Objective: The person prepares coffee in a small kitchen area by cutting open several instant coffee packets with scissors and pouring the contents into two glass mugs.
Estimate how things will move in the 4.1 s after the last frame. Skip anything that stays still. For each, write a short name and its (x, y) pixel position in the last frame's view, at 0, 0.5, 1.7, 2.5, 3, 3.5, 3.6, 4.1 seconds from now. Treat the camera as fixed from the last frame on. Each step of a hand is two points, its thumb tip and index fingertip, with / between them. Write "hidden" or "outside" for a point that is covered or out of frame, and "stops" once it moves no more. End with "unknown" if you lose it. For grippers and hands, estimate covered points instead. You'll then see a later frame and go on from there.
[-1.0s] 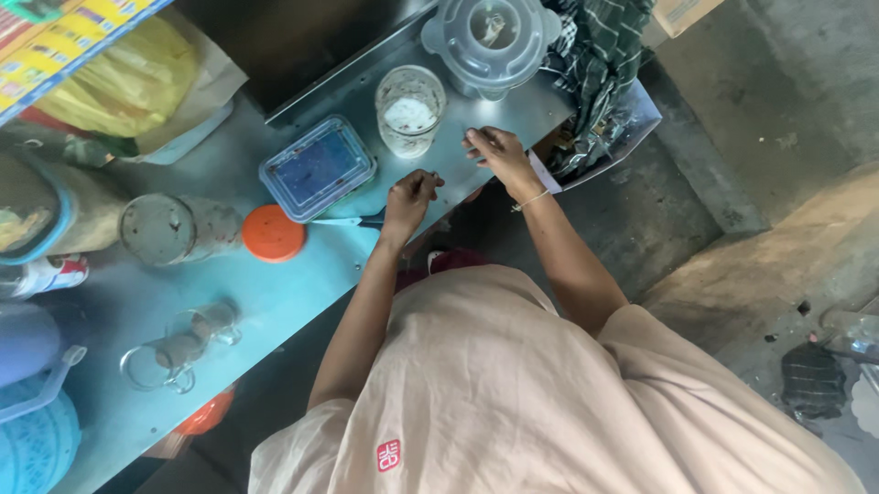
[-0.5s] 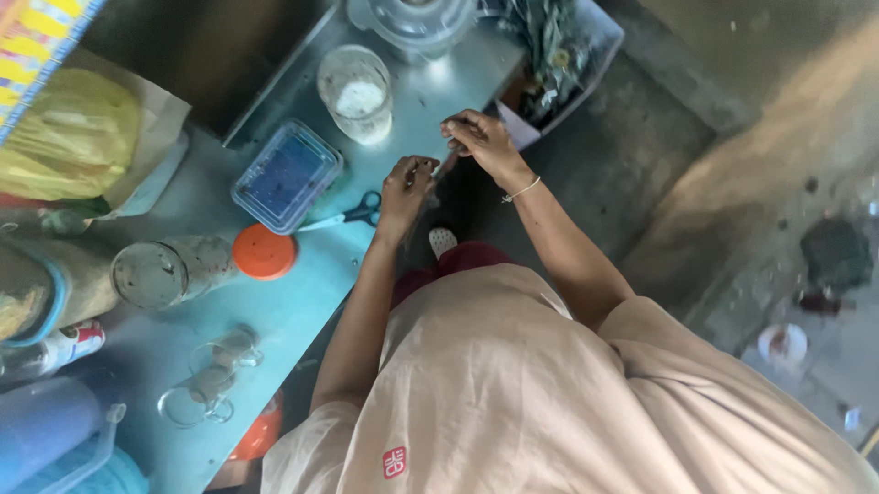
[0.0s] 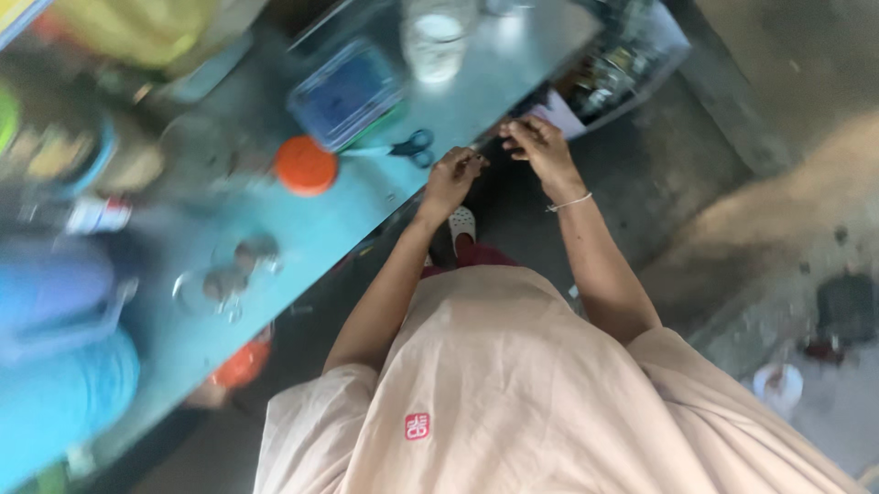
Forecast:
orange jar lid: (305, 165) (305, 165) (305, 165) (305, 165) (304, 169) (255, 120) (232, 106) (185, 144)
left hand: (475, 159)/(479, 159) (378, 176)/(382, 173) (347, 190)/(349, 186) (302, 192)/(266, 191) (270, 150)/(177, 178) (252, 157)/(160, 180) (252, 154)/(163, 178) (256, 149)/(167, 161)
right hand: (511, 126)/(504, 129) (389, 108)/(384, 89) (329, 145)/(316, 130) (279, 135)/(262, 119) (336, 191)/(288, 138) (288, 157)/(238, 91) (270, 140)/(213, 65) (237, 169)/(161, 120)

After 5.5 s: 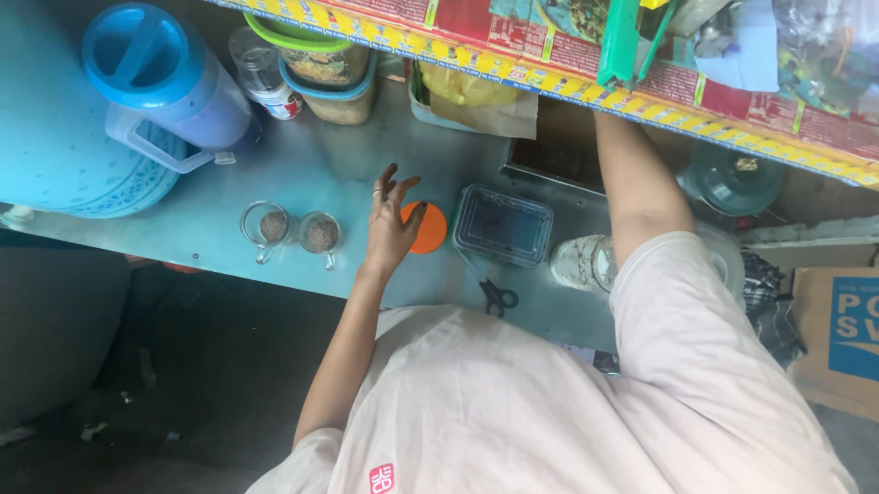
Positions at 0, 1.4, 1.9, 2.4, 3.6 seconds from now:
orange jar lid: hidden (408, 172) (431, 172) (415, 214) (582, 441)
clear jar with brown powder residue: hidden (399, 182) (389, 150) (377, 165) hidden
left hand: (424, 207)/(418, 179) (418, 194)/(383, 143) (414, 187)/(358, 131) (401, 202)/(339, 174) outside
right hand: (567, 55)/(584, 45) (383, 184)/(424, 137) (420, 178)/(464, 132) (438, 201)/(451, 196) outside

